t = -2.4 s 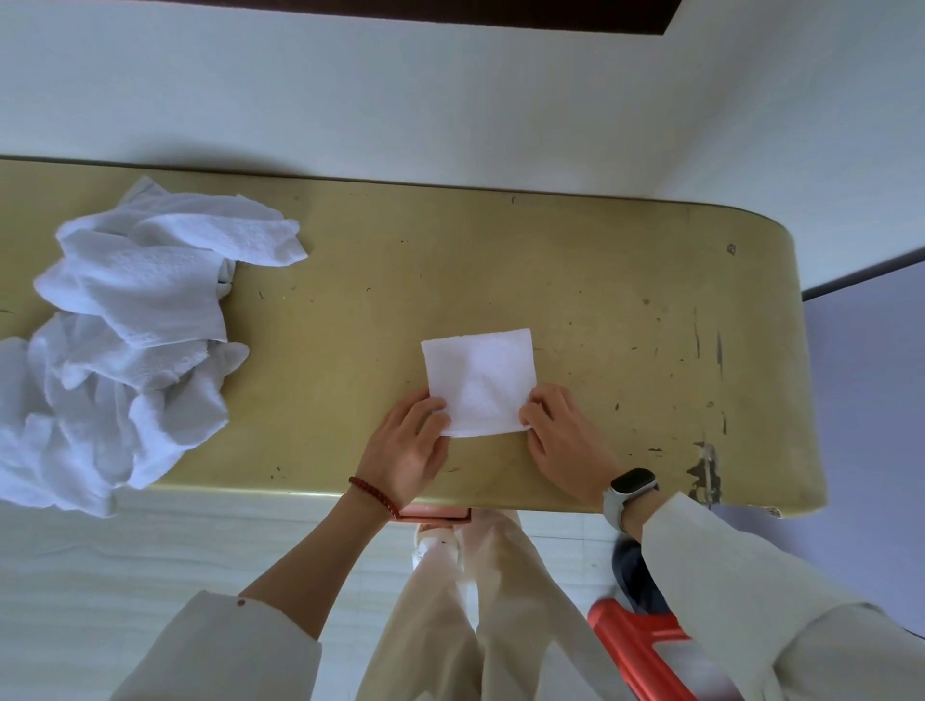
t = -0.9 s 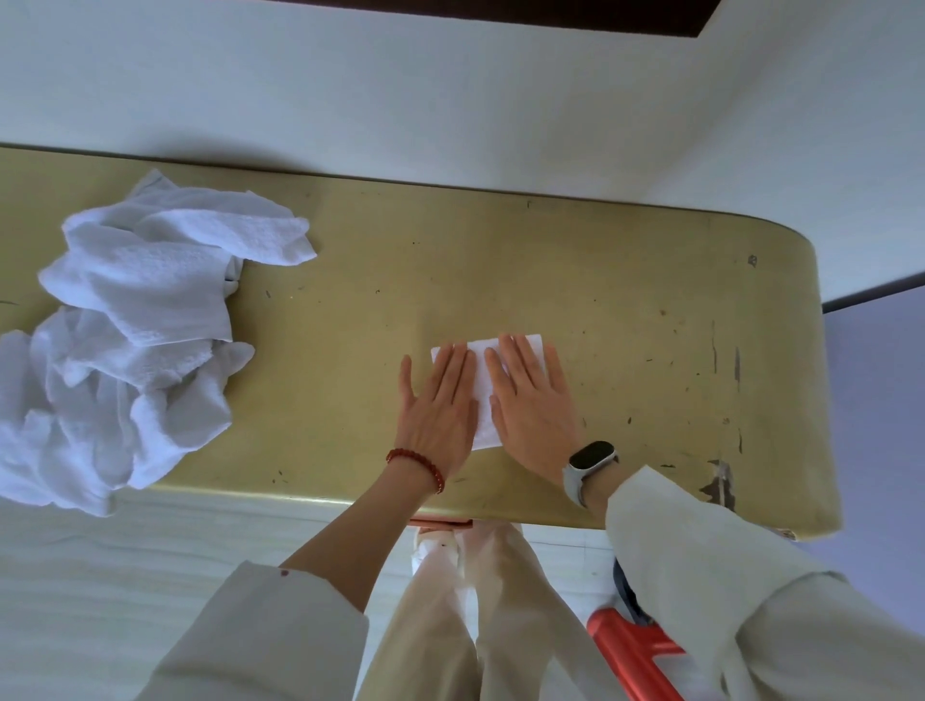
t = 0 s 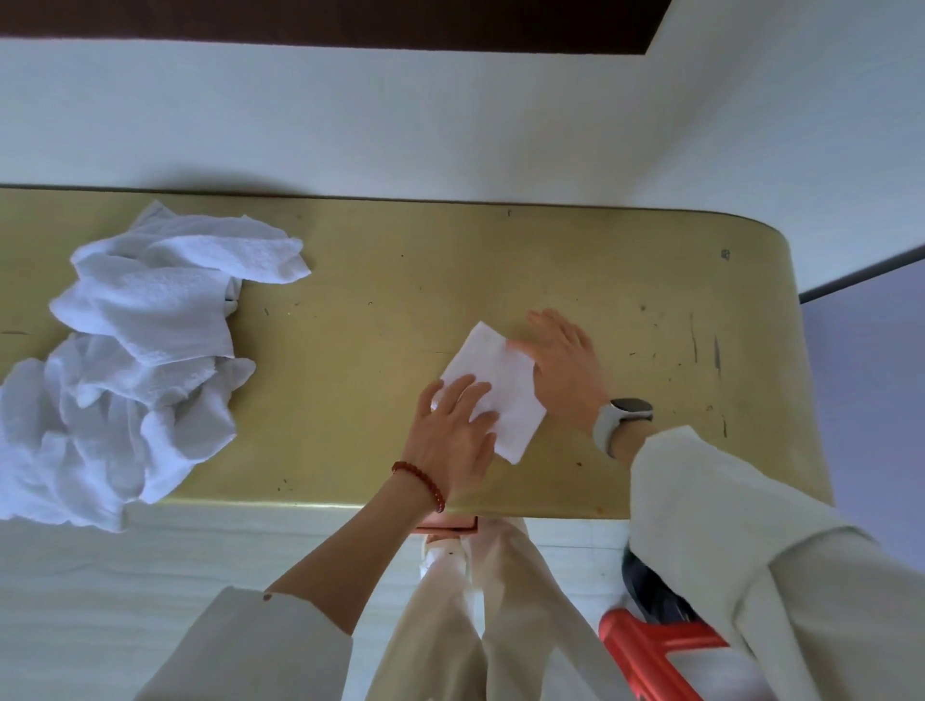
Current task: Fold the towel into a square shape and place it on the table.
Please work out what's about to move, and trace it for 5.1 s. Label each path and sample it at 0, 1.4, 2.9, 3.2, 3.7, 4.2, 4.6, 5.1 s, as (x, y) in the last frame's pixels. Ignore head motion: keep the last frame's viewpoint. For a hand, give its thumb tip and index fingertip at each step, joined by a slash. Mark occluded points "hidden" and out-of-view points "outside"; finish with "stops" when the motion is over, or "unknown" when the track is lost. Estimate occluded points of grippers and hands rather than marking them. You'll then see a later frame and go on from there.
white towel: (491, 390) (419, 471) hidden hidden hidden hidden hidden outside
left hand: (484, 436)/(480, 432) (374, 461)/(377, 451) unknown
right hand: (541, 357)/(511, 332) (465, 443)/(471, 413) unknown

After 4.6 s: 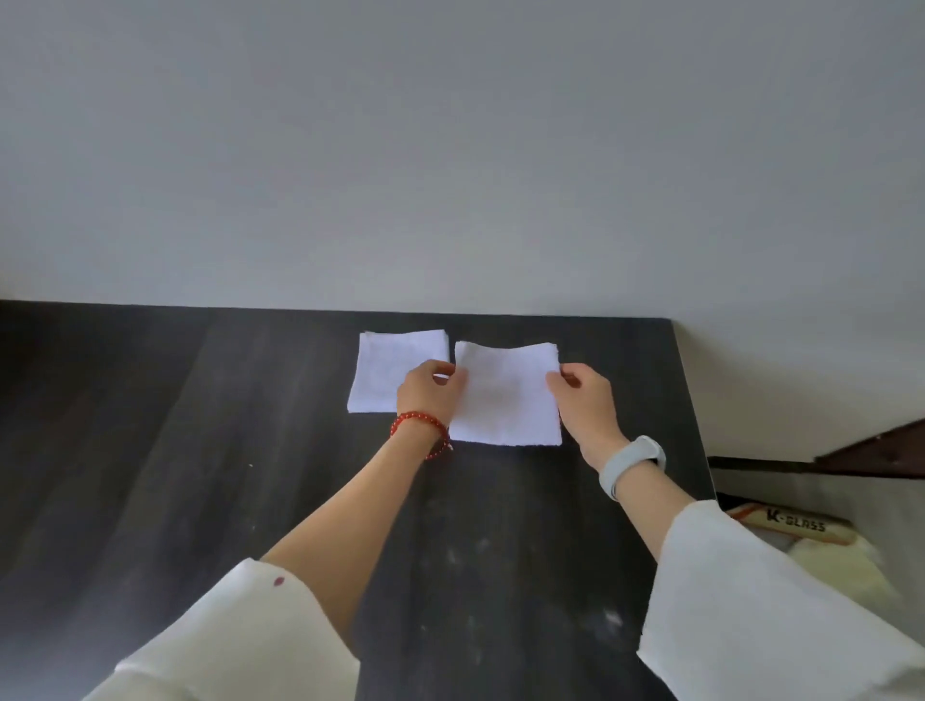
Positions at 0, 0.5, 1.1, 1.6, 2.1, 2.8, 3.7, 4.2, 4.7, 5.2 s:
white towel: (506, 395) (510, 369) (506, 382) (506, 382) hidden hidden hidden hidden hidden hidden
left hand: (459, 364)/(452, 365) (477, 405)/(474, 389) (481, 507)/(479, 451) unknown
right hand: (553, 368)/(548, 368) (535, 378)/(538, 344) (644, 502)/(617, 471) unknown

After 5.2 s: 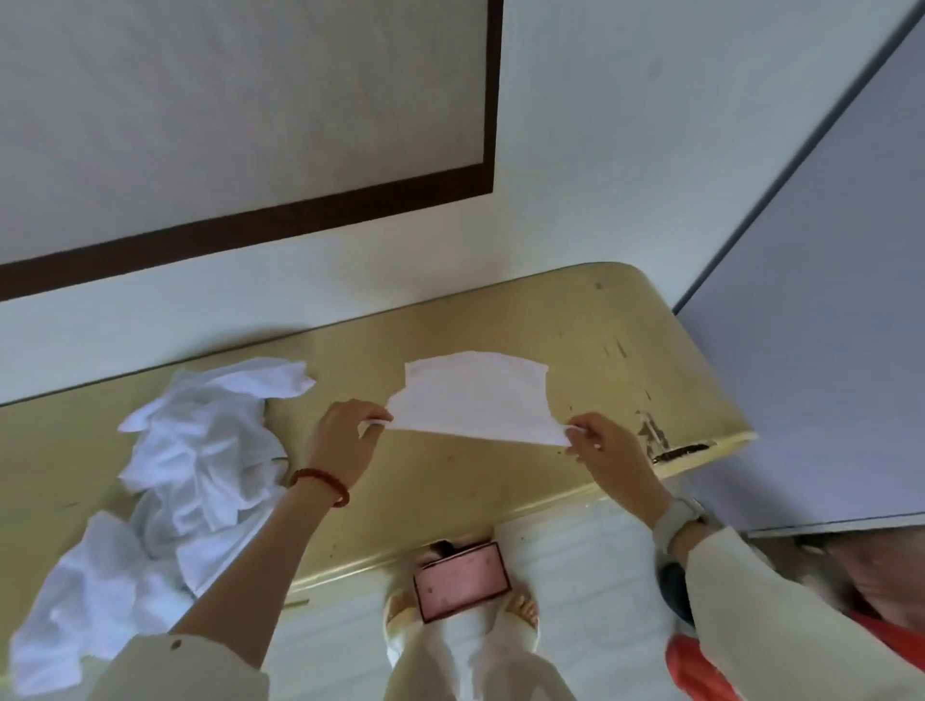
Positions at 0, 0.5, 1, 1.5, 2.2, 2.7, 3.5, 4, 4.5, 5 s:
white towel: (476, 397) (481, 433) (483, 427) (481, 424) (478, 425) (483, 424) (485, 423) (486, 420) (489, 417) (472, 434)
left hand: (376, 421)/(390, 420) (400, 418)/(400, 414) (398, 393)/(401, 391) (428, 391)/(433, 385) (446, 384)/(449, 389) (467, 423)/(460, 403) (482, 458)/(483, 430) (483, 457)/(484, 431) (468, 411)/(474, 409) (443, 406)/(446, 407)
right hand: (570, 430)/(566, 430) (564, 411)/(560, 408) (553, 381)/(550, 379) (527, 376)/(520, 371) (496, 381)/(494, 387) (497, 418)/(503, 397) (564, 436)/(570, 440) (554, 433)/(557, 435) (518, 369)/(515, 370) (501, 434)/(494, 430)

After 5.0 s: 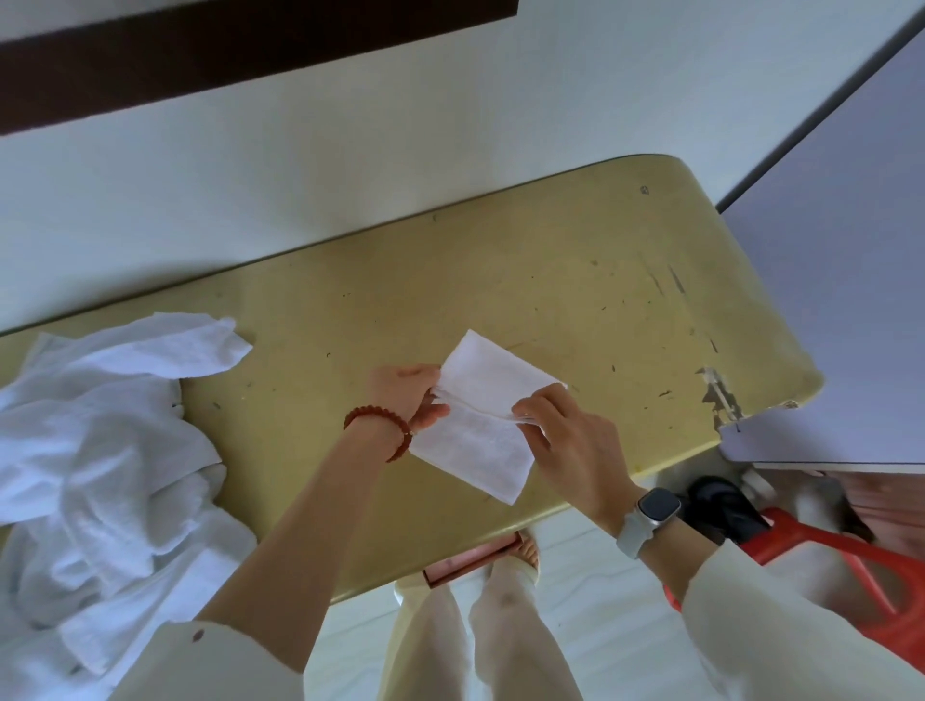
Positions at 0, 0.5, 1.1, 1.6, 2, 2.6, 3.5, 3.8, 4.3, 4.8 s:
white towel: (484, 416) (487, 419) (488, 421) (480, 428) (479, 434) (488, 431) (481, 439) (480, 432) (484, 449) (445, 458)
left hand: (439, 375)/(443, 376) (458, 373)/(445, 378) (436, 388)/(430, 388) (415, 430)/(416, 428) (416, 452)/(422, 452) (468, 463)/(479, 447) (447, 419)/(463, 392) (472, 438)/(458, 392) (447, 467)/(458, 455) (380, 429)/(384, 405)
right hand: (528, 418)/(518, 413) (524, 433)/(522, 428) (527, 442)/(517, 433) (518, 483)/(505, 481) (522, 493)/(513, 495) (558, 457)/(548, 436) (507, 439)/(503, 403) (488, 447)/(493, 413) (500, 392)/(500, 380) (464, 416)/(472, 410)

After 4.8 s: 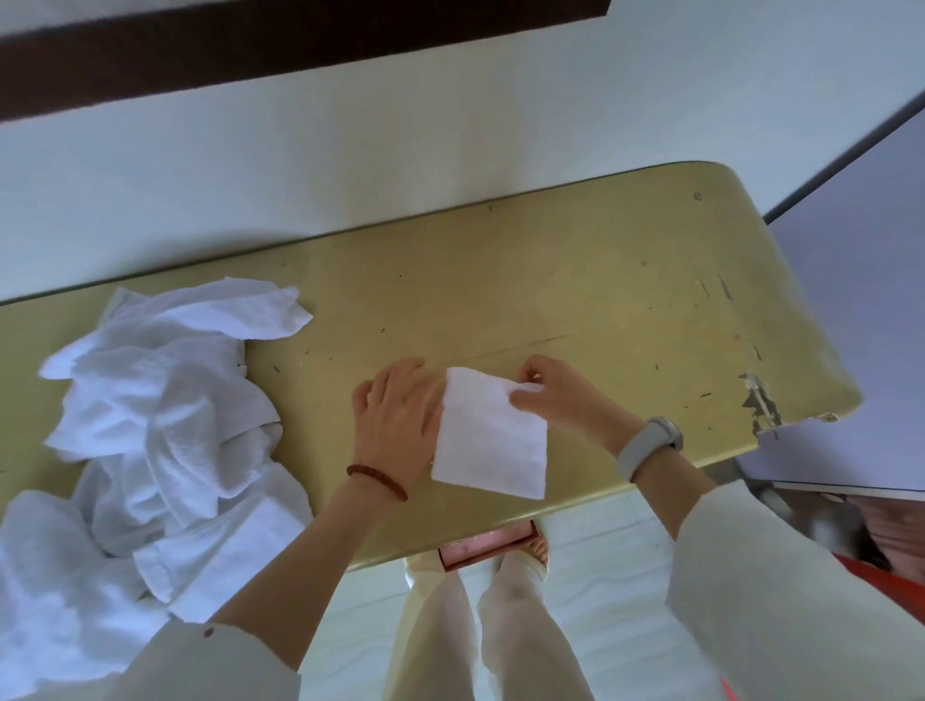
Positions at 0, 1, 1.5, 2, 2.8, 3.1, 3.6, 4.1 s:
white towel: (491, 434) (237, 638) hidden hidden hidden hidden hidden hidden
left hand: (431, 401)/(435, 379) (109, 674)/(127, 666) unknown
right hand: (512, 396)/(521, 390) (301, 530)/(301, 529) unknown

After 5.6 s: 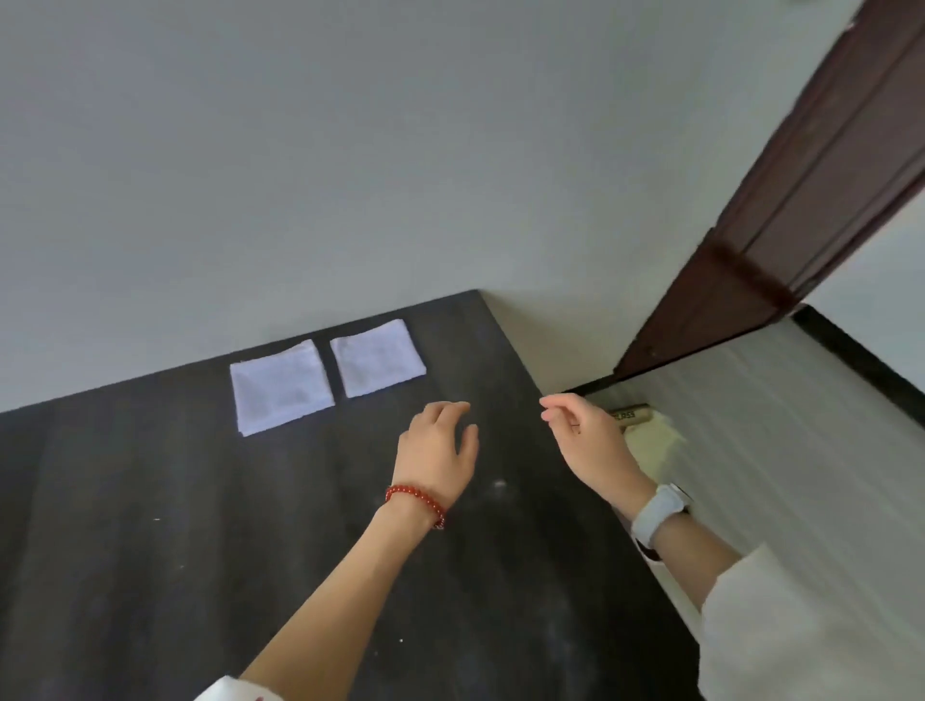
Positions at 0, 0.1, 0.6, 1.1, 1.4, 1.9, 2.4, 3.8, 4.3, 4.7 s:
left hand: (471, 421)/(468, 399) (600, 458)/(591, 432) outside unknown
right hand: (550, 408)/(535, 400) (693, 463)/(672, 451) outside unknown

